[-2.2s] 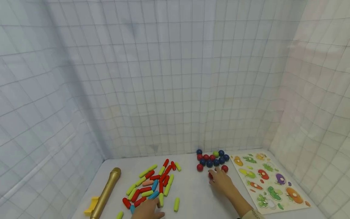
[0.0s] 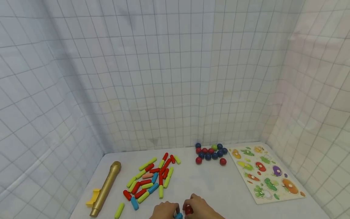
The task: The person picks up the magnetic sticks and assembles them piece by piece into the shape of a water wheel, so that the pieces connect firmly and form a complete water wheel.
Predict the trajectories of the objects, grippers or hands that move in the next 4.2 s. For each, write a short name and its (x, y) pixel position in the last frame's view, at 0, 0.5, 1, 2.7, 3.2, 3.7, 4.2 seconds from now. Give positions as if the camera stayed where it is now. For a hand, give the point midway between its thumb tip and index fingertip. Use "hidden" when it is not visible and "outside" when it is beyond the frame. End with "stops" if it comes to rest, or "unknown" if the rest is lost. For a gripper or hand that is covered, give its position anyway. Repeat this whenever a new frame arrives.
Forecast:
light blue magnetic stick: (179, 216) (186, 217) (190, 218) outside hidden hidden hidden
lime green magnetic stick: (161, 192) (161, 192) hidden (180, 213) (185, 216) (187, 218) outside
red magnetic stick: (161, 180) (161, 180) (161, 180) (161, 180) (170, 194) (179, 209) (179, 213)
left hand: (170, 217) (164, 200) (158, 190) (169, 197) (158, 183) (172, 210) unknown
right hand: (179, 213) (179, 215) (180, 212) (180, 208) (183, 206) (180, 208) (179, 209)

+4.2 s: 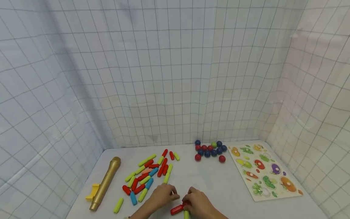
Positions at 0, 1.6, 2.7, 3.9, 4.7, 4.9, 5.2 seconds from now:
lime green magnetic stick: (186, 215) hidden hidden hidden (196, 200) (197, 201) (196, 203)
red magnetic stick: (177, 209) (186, 215) (188, 214) (190, 213) (191, 211) (191, 213) (187, 213)
lime green magnetic stick: (167, 179) (178, 205) (177, 207) (179, 209) (180, 210) (179, 214) hidden
lime green magnetic stick: (170, 169) (170, 169) (177, 200) (181, 199) hidden hidden hidden
right hand: (177, 205) (181, 202) (180, 201) (181, 200) (198, 176) (210, 162) (214, 159)

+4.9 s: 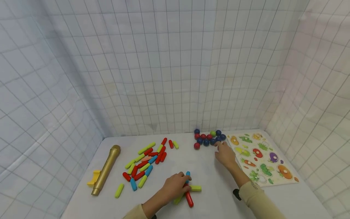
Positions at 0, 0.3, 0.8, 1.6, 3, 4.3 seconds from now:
lime green magnetic stick: (181, 179) (180, 174) (181, 175) (184, 176) (186, 178) (187, 189)
light blue magnetic stick: (188, 176) (188, 177) (189, 180) (189, 183) (187, 187) (183, 197)
lime green magnetic stick: (195, 189) (194, 190) (190, 194) (186, 196) (178, 199) hidden
red magnetic stick: (189, 200) (186, 199) (179, 201) (174, 198) hidden hidden
lime green magnetic stick: (178, 200) hidden hidden hidden hidden (174, 174)
red magnetic ball: (220, 147) (220, 147) (202, 165) (198, 179) (197, 188) (188, 207)
red magnetic ball: (197, 146) (197, 146) (197, 146) (197, 146) (195, 163) (197, 193)
left hand: (185, 186) (185, 187) (183, 189) (180, 186) (178, 186) (177, 187)
right hand: (208, 151) (213, 149) (195, 167) (190, 161) (188, 165) (191, 147)

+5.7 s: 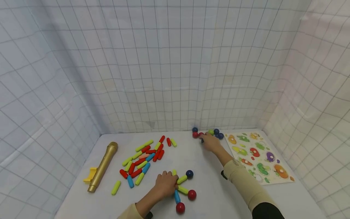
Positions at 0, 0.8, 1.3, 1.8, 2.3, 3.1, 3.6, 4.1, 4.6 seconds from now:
lime green magnetic stick: (183, 190) (179, 199) (180, 198) (179, 199) (174, 200) (171, 200) (167, 199) stops
light blue magnetic stick: (177, 196) (169, 202) (170, 200) (169, 199) hidden hidden hidden hidden hidden
red magnetic stick: hidden (171, 174) (173, 173) (175, 175) (181, 175) (183, 177) (186, 183) stops
lime green magnetic stick: (174, 173) (183, 180) (185, 179) (184, 182) (185, 186) (185, 188) (185, 192) stops
lime green magnetic stick: (182, 179) (184, 190) (185, 190) (185, 192) (183, 196) (181, 197) (177, 199) stops
red magnetic ball: (180, 208) (166, 212) (166, 211) (163, 210) (159, 205) (156, 194) (154, 188) stops
red magnetic ball: (192, 195) (185, 209) (186, 209) (183, 211) (173, 212) (169, 211) (161, 206) stops
dark blue magnetic ball: (189, 174) (194, 192) (195, 193) (195, 196) (190, 205) (187, 207) (178, 212) stops
dark blue magnetic ball: (202, 141) (196, 161) (190, 173) (192, 177) (195, 185) (196, 189) (195, 196) stops
dark blue magnetic ball: (211, 140) (211, 140) (211, 140) hidden hidden (191, 167) (194, 181) stops
dark blue magnetic ball: (216, 138) (216, 138) (216, 138) (216, 138) (216, 138) (216, 138) (216, 138) (210, 143) (203, 149)
right hand: (195, 143) (189, 163) (184, 176) (194, 145) (201, 142) (184, 168) (184, 173) (207, 137) (196, 151)

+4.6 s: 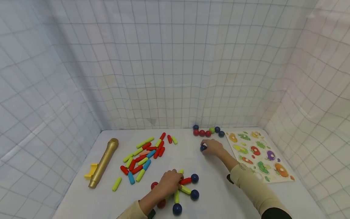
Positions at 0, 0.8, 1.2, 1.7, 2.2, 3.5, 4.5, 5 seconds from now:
red magnetic ball: (178, 184) (176, 182) (175, 182) (177, 179) (184, 176) (185, 177) (182, 182) (186, 176)
lime green magnetic stick: (168, 194) (169, 191) (169, 193) (173, 191) (182, 187) (184, 187) (183, 193) (180, 183)
light blue magnetic stick: hidden (166, 184) (166, 184) (168, 184) (176, 182) (177, 183) (173, 180) (181, 168)
lime green magnetic stick: (181, 173) (179, 173) (179, 170) (179, 168) (182, 166) (183, 166) (178, 172) (191, 164)
lime green magnetic stick: (185, 190) (185, 188) (187, 188) (188, 188) (190, 187) (192, 189) (191, 192) (188, 187)
red magnetic ball: (155, 186) (155, 186) (155, 186) (158, 187) (167, 188) (168, 189) (163, 180) (177, 161)
red magnetic ball: (161, 204) (161, 202) (161, 202) (167, 202) (180, 199) (181, 199) (184, 206) (171, 190)
dark blue magnetic ball: (177, 209) (177, 208) (178, 208) (184, 204) (196, 196) (198, 195) (199, 198) (189, 199)
dark blue magnetic ball: (195, 178) (195, 177) (197, 175) (196, 170) (198, 163) (198, 163) (192, 165) hidden
dark blue magnetic ball: (203, 147) (180, 163) (181, 164) (180, 162) (182, 159) (181, 159) (176, 164) (195, 160)
lime green magnetic stick: (140, 175) hidden hidden hidden hidden (168, 178) (170, 171) (186, 160)
left hand: (177, 184) (153, 163) (144, 166) (143, 164) (143, 163) (164, 172) (160, 161) (144, 166)
right hand: (196, 149) (174, 165) (168, 182) (171, 181) (176, 176) (178, 176) (176, 182) (180, 176)

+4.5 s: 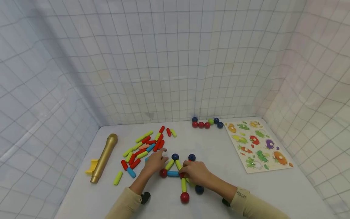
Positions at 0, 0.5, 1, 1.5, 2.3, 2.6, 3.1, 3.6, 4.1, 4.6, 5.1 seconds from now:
red magnetic ball: (182, 175) (186, 169) (186, 169) (185, 171) (186, 172) (188, 170) (188, 169) (188, 170) (188, 170) (188, 171) (186, 174)
lime green magnetic stick: (184, 185) (180, 175) (179, 174) (177, 175) (178, 169) (181, 163) (182, 162) (182, 162) (182, 162) (182, 162) (180, 166)
light blue magnetic stick: (173, 173) (181, 161) (183, 159) (181, 162) (184, 162) (190, 158) (192, 158) (193, 157) (193, 157) (193, 157) (191, 160)
lime green magnetic stick: (178, 165) (191, 157) (191, 158) (192, 159) hidden hidden hidden hidden hidden hidden hidden
lime green magnetic stick: (191, 184) (188, 179) (186, 179) (186, 182) (186, 182) (182, 177) (181, 176) (182, 176) (181, 177) (181, 176) (178, 176)
red magnetic ball: (164, 173) (177, 154) (180, 152) (177, 155) (181, 154) (192, 151) (194, 152) (194, 153) (194, 152) (194, 152) (192, 155)
red magnetic ball: (185, 198) (172, 183) (169, 179) (167, 180) (168, 167) (175, 157) (177, 155) (177, 156) (177, 156) (177, 156) (174, 159)
dark blue magnetic ball: (200, 189) (190, 190) (186, 191) (187, 193) (185, 193) (175, 185) (174, 183) (174, 183) (173, 183) (173, 183) (168, 179)
dark blue magnetic ball: hidden hidden (201, 185) (202, 186) (201, 189) (192, 191) (189, 191) (189, 191) (189, 192) (189, 191) (189, 196)
dark blue magnetic ball: (192, 158) hidden hidden hidden hidden hidden (203, 186) (204, 186) (204, 186) (204, 186) (203, 189)
dark blue magnetic ball: (175, 157) (194, 153) (198, 155) (195, 155) (199, 157) (201, 159) (205, 162) (210, 165) (210, 165) (210, 165) hidden
lime green magnetic stick: (170, 165) (185, 153) (189, 153) (186, 155) (189, 155) (197, 156) (199, 157) (199, 157) (199, 157) (199, 157) (197, 160)
light blue magnetic stick: (147, 159) (147, 159) (161, 166) (168, 169) (175, 160) (184, 154) (186, 154) (186, 154) (186, 154) (186, 154) (184, 157)
red magnetic stick: (135, 164) (135, 164) (135, 164) (135, 164) hidden hidden hidden (152, 167) (169, 172) (171, 174) (171, 170)
left hand: (160, 155) (144, 161) (157, 162) (164, 163) (141, 161) (135, 167) (134, 159) (149, 162) (165, 167) (167, 166) (168, 159)
right hand: (176, 175) (180, 169) (180, 169) (179, 171) (179, 171) (181, 169) (181, 169) (183, 169) (182, 171) (182, 171) (180, 174)

